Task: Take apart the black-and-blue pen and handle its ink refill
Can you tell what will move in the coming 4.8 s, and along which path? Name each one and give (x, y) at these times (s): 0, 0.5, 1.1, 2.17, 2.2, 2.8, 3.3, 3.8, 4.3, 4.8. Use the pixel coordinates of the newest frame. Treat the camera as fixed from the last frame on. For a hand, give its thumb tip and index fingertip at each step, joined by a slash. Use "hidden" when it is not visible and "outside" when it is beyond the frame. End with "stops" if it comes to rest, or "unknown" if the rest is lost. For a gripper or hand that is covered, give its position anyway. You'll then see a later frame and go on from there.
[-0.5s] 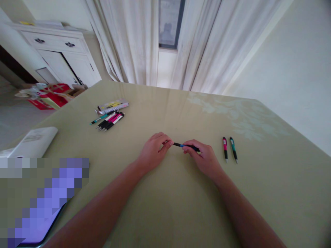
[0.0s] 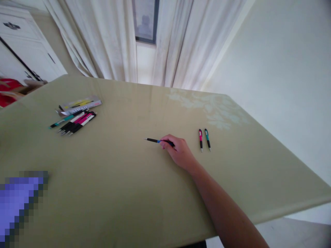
blue pen barrel: (167, 143) (167, 143) (164, 144) (162, 145) (162, 145) (162, 145) (163, 143) (160, 146) stops
black pen grip with silver tip: (152, 140) (153, 140) (151, 145) (150, 146) (150, 146) (153, 147) (151, 144) (149, 148) (148, 148) (148, 151)
right hand: (161, 143)/(160, 144) (162, 143)/(160, 144) (160, 146)/(159, 147) (159, 147)/(156, 148) (159, 147)/(155, 148) (159, 147)/(156, 149) (160, 146)/(158, 146) (158, 149)/(156, 149) (157, 149)/(155, 149) (155, 151)/(155, 151)

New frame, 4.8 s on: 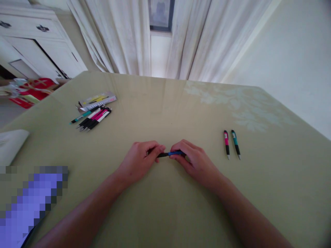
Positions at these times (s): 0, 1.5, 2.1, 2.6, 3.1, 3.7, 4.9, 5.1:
blue pen barrel: (177, 153) (185, 147) (192, 140) stops
black pen grip with silver tip: (163, 155) (152, 144) (152, 146) (155, 147) (154, 142) (150, 141) (160, 146) (162, 146)
thin ink refill: hidden (166, 147) (167, 147) (168, 150) (167, 143) (163, 145) (160, 157) (160, 157)
left hand: (166, 147)/(163, 156) (161, 144)/(158, 144) (165, 146)/(161, 146) (166, 148)/(162, 148) (163, 143)/(163, 143) (155, 142)/(159, 140) (165, 150)/(164, 145) (166, 150)/(165, 141)
right hand: (172, 155)/(171, 155) (180, 149)/(176, 148) (181, 141)/(182, 134) (176, 151)/(174, 152) (176, 151)/(174, 149) (177, 147)/(172, 148) (171, 150)/(168, 151) (170, 152)/(165, 150)

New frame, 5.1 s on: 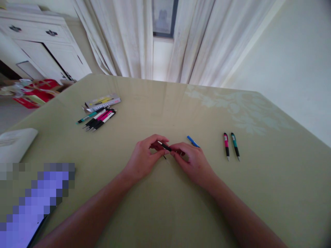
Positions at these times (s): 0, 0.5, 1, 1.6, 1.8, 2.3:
black pen grip with silver tip: (165, 146) (163, 139) (165, 142) (187, 133) (190, 136) (184, 143)
left hand: (169, 150)/(168, 142) (167, 142)/(164, 139) (170, 144)/(166, 143) (166, 151)/(167, 148) (167, 151)/(170, 146) (171, 152)/(175, 147)
right hand: (173, 152)/(168, 150) (174, 149)/(174, 151) (170, 150)/(170, 151) (193, 136)/(194, 133) (193, 137)/(199, 139) (182, 144)/(183, 141)

